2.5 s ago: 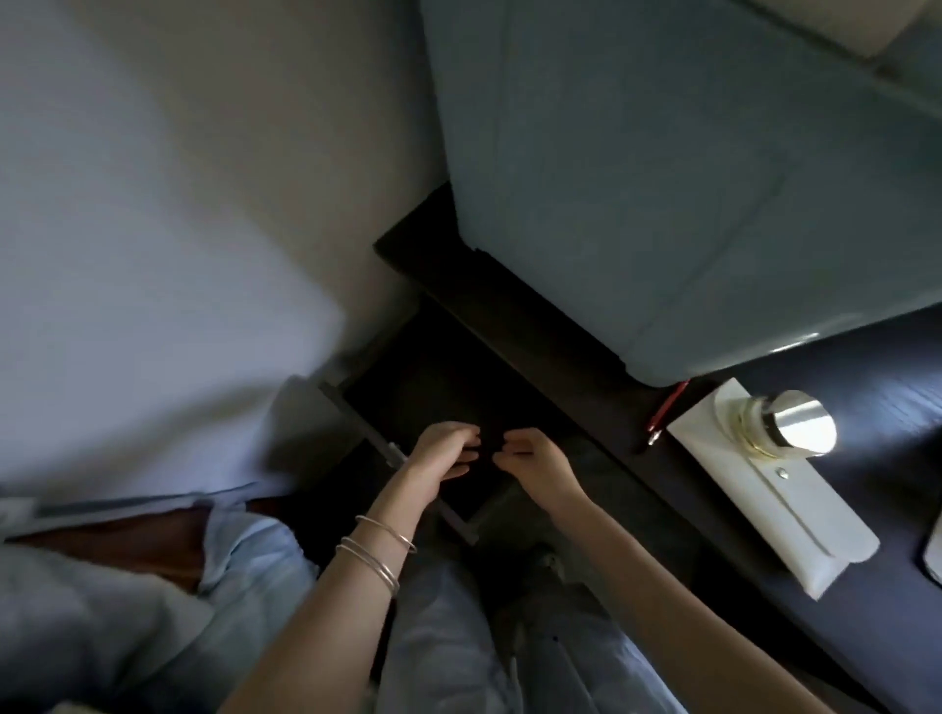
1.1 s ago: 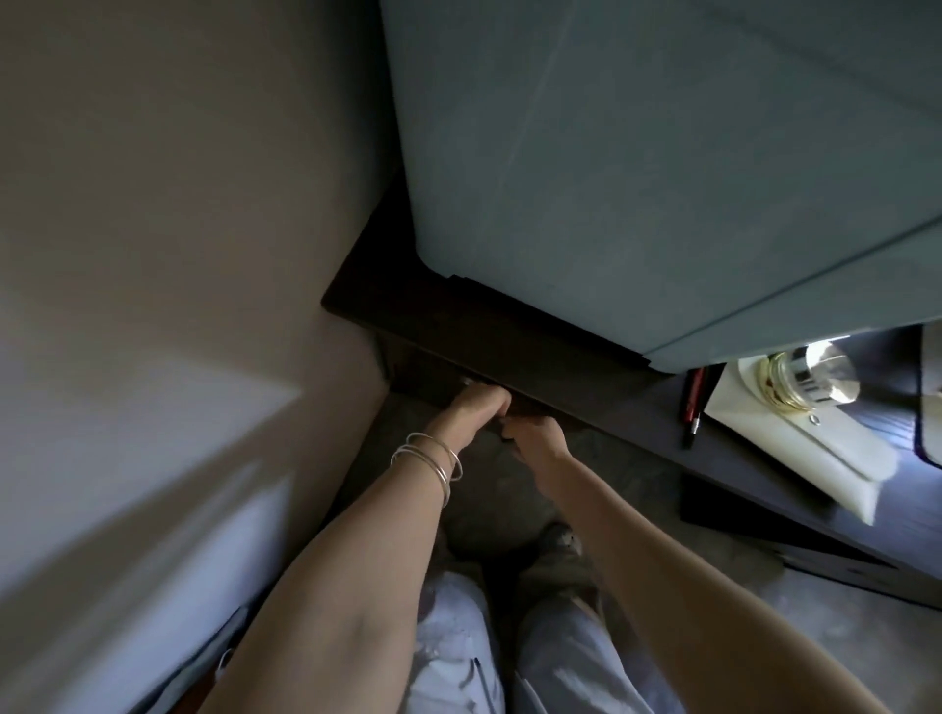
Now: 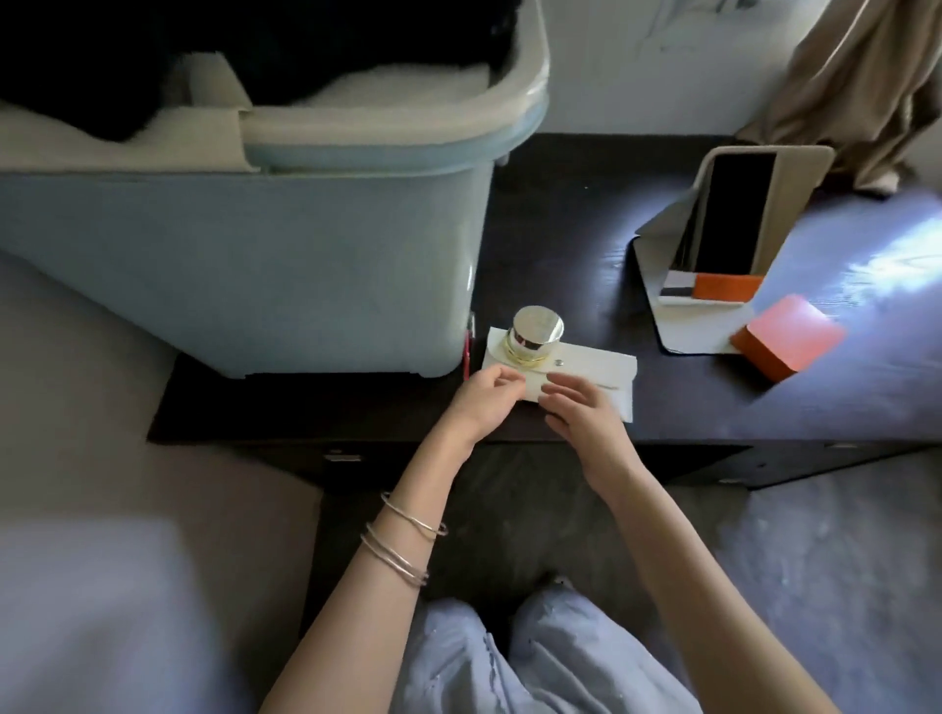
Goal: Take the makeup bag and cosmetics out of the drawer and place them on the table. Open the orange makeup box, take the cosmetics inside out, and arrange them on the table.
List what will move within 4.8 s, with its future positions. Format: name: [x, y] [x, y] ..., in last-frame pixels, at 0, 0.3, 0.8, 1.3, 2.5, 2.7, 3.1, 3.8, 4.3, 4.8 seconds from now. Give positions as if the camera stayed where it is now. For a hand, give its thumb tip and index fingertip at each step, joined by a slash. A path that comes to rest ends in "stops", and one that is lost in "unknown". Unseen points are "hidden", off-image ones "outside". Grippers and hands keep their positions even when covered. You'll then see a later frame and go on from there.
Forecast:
orange tin box base: [776, 350] [776, 350] [776, 350] [776, 350] [772, 363] [787, 368] [768, 368] [792, 360] [771, 373] [772, 370]
orange tin lid: [795, 330] [795, 330] [795, 330] [795, 330] [840, 336] [817, 335] [798, 333] [808, 318] [806, 299] [771, 327]
left hand: [522, 382]/[528, 378] [618, 381]/[617, 374] [724, 359]/[724, 352] [756, 318]/[745, 304] [841, 337]/[755, 320] [820, 342]/[760, 338] [795, 339]/[743, 345] [795, 340]/[744, 340] [763, 337]/[757, 338] [709, 352]/[664, 340]
right hand: [540, 396]/[543, 376] [640, 389]/[637, 368] [734, 367]/[734, 351] [768, 323]/[769, 310] [832, 333]/[827, 333] [809, 319]/[783, 326] [781, 320]/[754, 335] [798, 323]/[771, 340] [801, 348]/[788, 340] [809, 370]/[793, 343]

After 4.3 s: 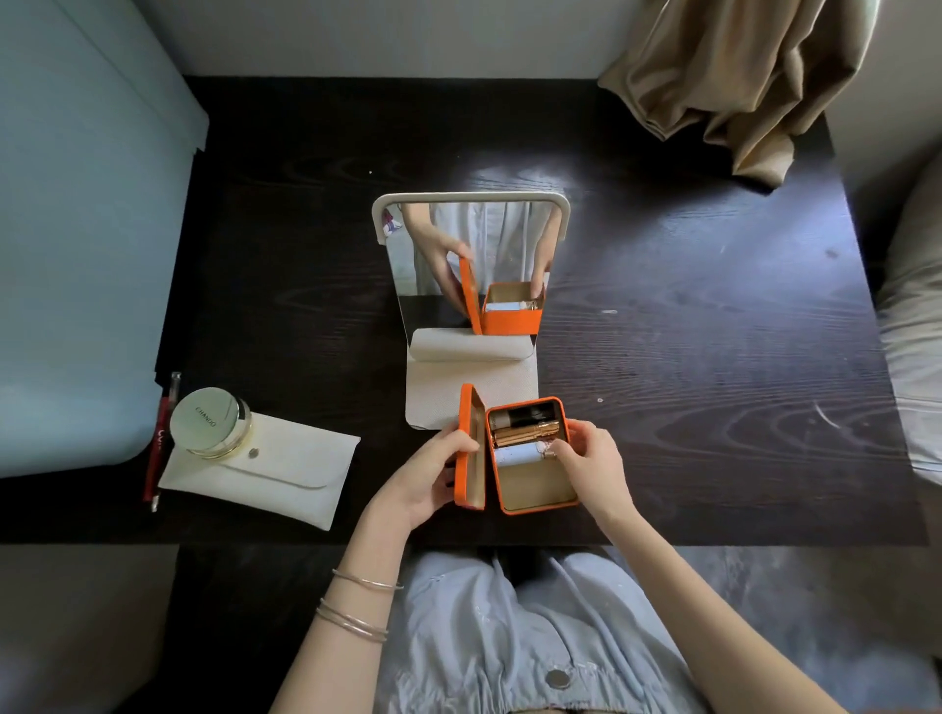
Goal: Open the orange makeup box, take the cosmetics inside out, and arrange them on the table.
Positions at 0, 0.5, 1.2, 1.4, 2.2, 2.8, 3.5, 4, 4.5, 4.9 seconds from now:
orange tin lid: [469, 446] [452, 460] stops
pale blue lipstick cap: [517, 455] [517, 455] [530, 478] [534, 474] [382, 437] [375, 454] stops
rose gold lipstick body: [545, 449] [545, 449] [554, 475] [556, 482] hidden hidden hidden hidden hidden hidden
black lip gloss tube: [523, 417] [523, 417] [523, 417] [523, 417] [515, 454] [518, 446] [476, 448] [594, 416] [607, 431] [606, 431]
gold lipstick tube: [525, 434] [525, 434] [525, 434] [525, 434] [525, 434] [525, 434] [525, 434] [525, 434] [556, 489] [542, 459]
left hand: [481, 446]/[493, 433] [443, 440]/[410, 413] [517, 493]/[518, 475] [519, 497]/[524, 465] [397, 433]/[381, 427] [412, 430]/[379, 408] [471, 421]/[469, 418] [495, 444]/[507, 444] [551, 481]/[542, 467] [549, 467]/[537, 452]
right hand: [557, 438]/[555, 420] [561, 467]/[549, 432] [551, 487]/[542, 467] [539, 484]/[539, 469] [533, 464]/[519, 437] [520, 456]/[524, 444] [483, 456]/[486, 439] [569, 406]/[579, 397] [588, 438]/[602, 424] [579, 475]/[566, 478]

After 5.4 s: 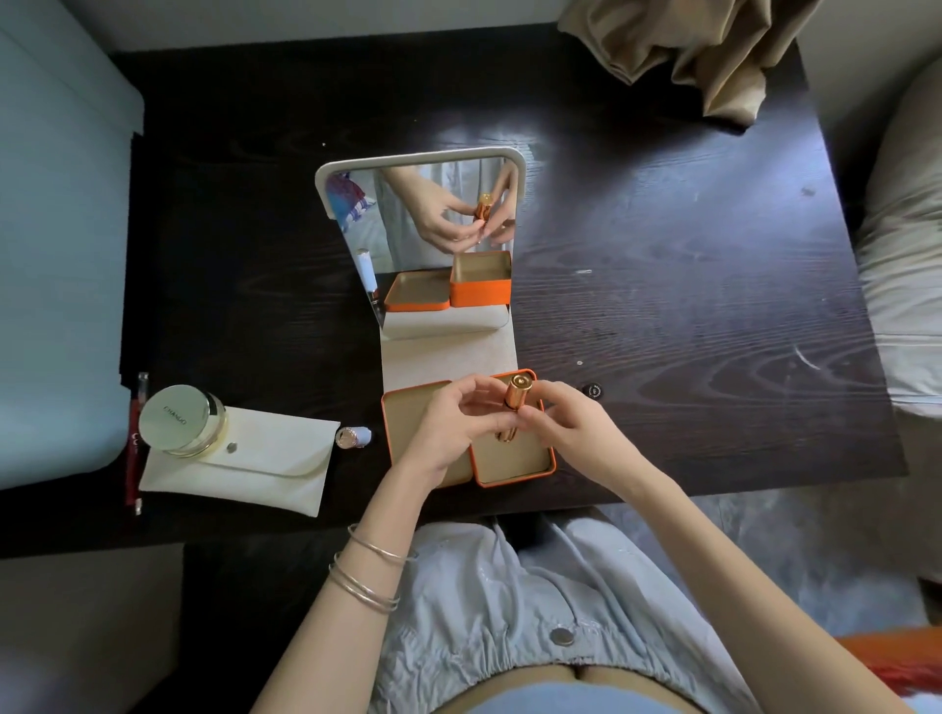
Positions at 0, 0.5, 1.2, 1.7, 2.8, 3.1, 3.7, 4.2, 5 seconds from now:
orange tin box base: [509, 439] [509, 439] [509, 439] [509, 439] [509, 439] [509, 439] [509, 439] [502, 438] [397, 402]
orange tin lid: [417, 424] [417, 424] [417, 424] [423, 434] [466, 430] [510, 427] [507, 432] [505, 433] [405, 389]
gold lipstick tube: [512, 405] [512, 405] [589, 435] stops
left hand: [522, 419]/[515, 395] [506, 396]/[517, 386] [497, 437]/[505, 440] [462, 491]/[451, 464] [478, 372]/[480, 350] [519, 370]/[508, 354] [511, 381]/[510, 363] [506, 403]/[507, 365] [427, 436]/[373, 394]
right hand: [517, 406]/[506, 398] [510, 414]/[499, 385] [567, 437]/[577, 429] [588, 459]/[597, 449] [511, 447]/[510, 447] [550, 460]/[550, 449] [545, 473]/[549, 466] [546, 480]/[552, 464] [449, 435]/[452, 408]

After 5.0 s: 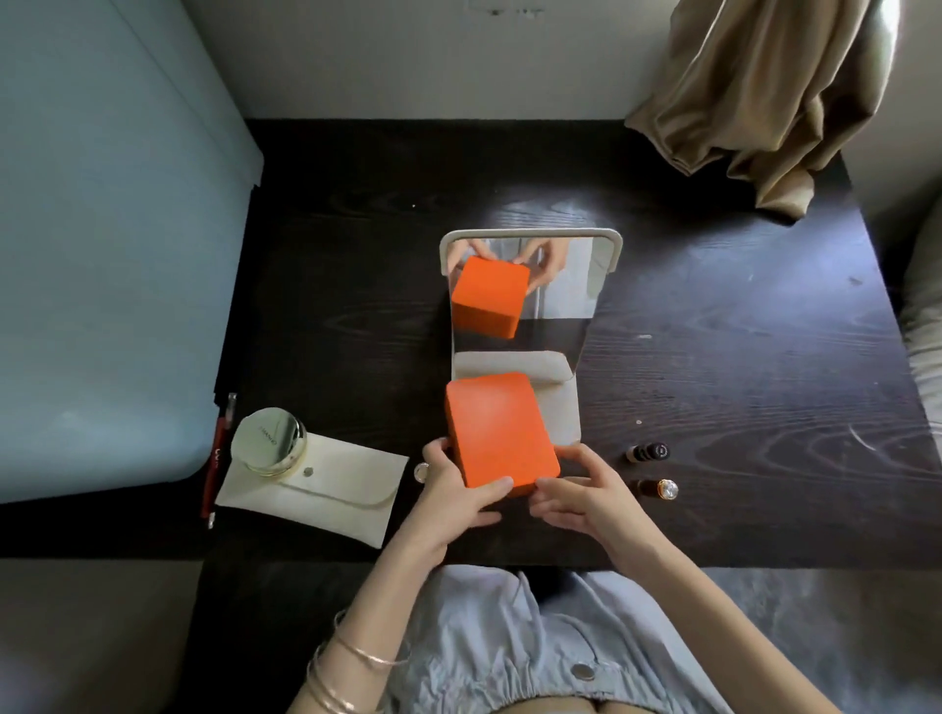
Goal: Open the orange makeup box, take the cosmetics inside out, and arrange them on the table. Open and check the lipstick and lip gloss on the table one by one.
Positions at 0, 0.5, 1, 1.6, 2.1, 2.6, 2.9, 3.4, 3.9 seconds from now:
orange tin box base: [500, 443] [376, 371] [403, 326] [413, 331] stops
orange tin lid: [500, 431] [383, 359] [406, 319] stops
pale blue lipstick cap: [422, 473] [422, 473] [422, 473] [422, 473] [422, 473] [424, 462] [438, 449] [465, 442] [477, 440]
rose gold lipstick body: hidden hidden hidden hidden hidden hidden [457, 479] [470, 483] [484, 481]
left hand: [507, 478]/[454, 434] [383, 395]/[352, 369] [399, 346]/[372, 336] [404, 349]/[382, 344] [410, 477]/[425, 435] [434, 474]/[436, 453] [439, 447]/[445, 428] [465, 435]/[472, 419] [479, 425]/[481, 421]
right hand: [532, 479]/[533, 454] [409, 395]/[415, 382] [405, 378]/[407, 363] [414, 368]/[411, 353] [466, 437]/[446, 419] [469, 467]/[447, 447] [469, 471]/[449, 450] [459, 476]/[461, 452] [477, 468]/[461, 477]

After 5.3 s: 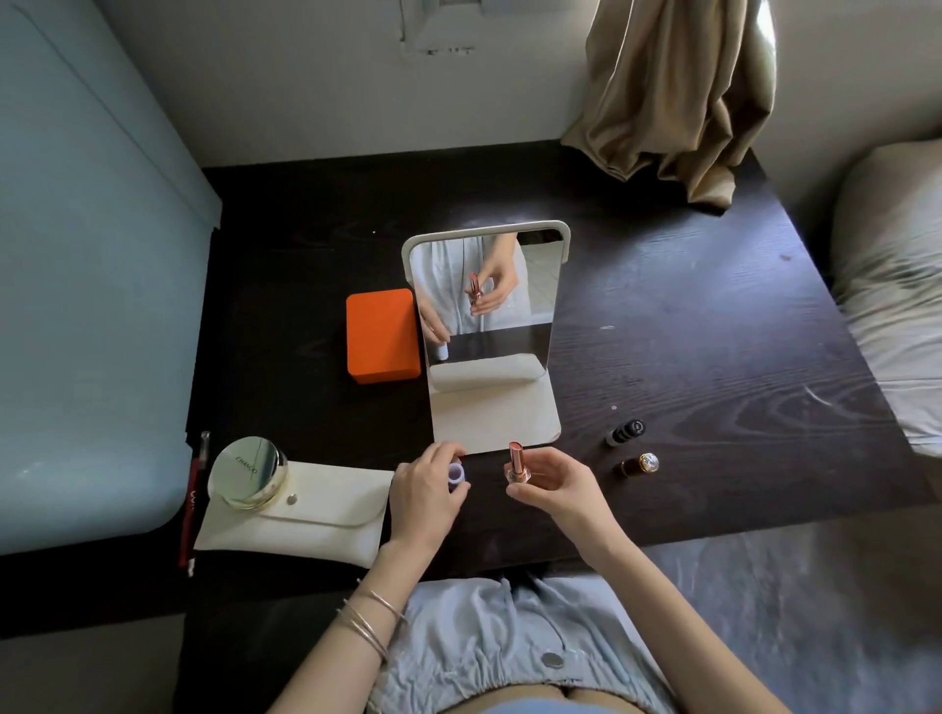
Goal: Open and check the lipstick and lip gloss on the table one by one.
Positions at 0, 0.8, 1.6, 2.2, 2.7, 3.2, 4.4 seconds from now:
rose gold lipstick body: [517, 465] [516, 453] [496, 477] [473, 476] [480, 458] [516, 445] [578, 367]
left hand: [468, 479]/[462, 452] [509, 479]/[468, 417] [509, 474]/[469, 413] [487, 469]/[448, 405] [491, 453]/[454, 389] [526, 434]/[495, 371] [586, 439]/[578, 418]
right hand: [503, 493]/[508, 464] [507, 486]/[514, 453] [489, 510]/[498, 448] [479, 498]/[477, 439] [477, 481]/[472, 435] [515, 469]/[499, 426] [578, 381]/[571, 365]

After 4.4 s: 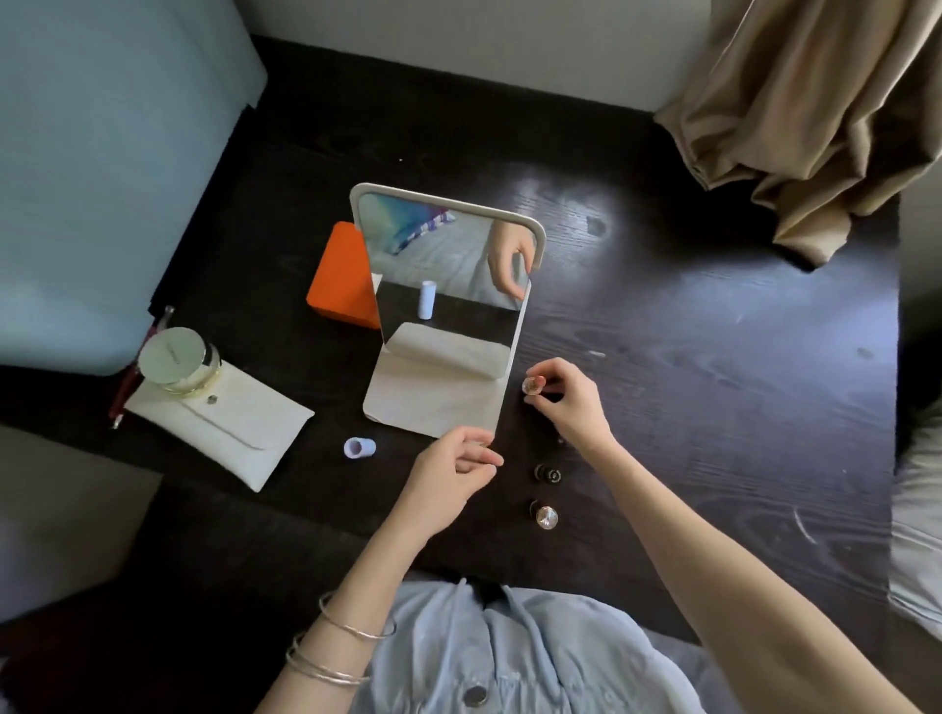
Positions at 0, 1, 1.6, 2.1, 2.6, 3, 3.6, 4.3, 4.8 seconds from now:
pale blue lipstick cap: [359, 448] [359, 448] [362, 447] [456, 441] [581, 398] [571, 387] stops
black lip gloss tube: [548, 474] [548, 474] [548, 474] [548, 474] [548, 474] [548, 474] [548, 477] [539, 432] [507, 426]
left hand: [491, 466]/[496, 440] [550, 482]/[562, 458] [358, 468]/[357, 419] [453, 446]/[457, 430] [548, 458]/[558, 419] [554, 470]/[566, 441] [558, 482]/[569, 452] [524, 406]/[539, 413] [491, 405]/[514, 415]
right hand: [532, 400]/[528, 380] [587, 478]/[568, 446] [531, 446]/[517, 433] [495, 465]/[482, 431] [561, 415]/[566, 394] [561, 401]/[562, 383] [559, 405]/[562, 376] [542, 449]/[530, 436] [505, 440]/[499, 432]

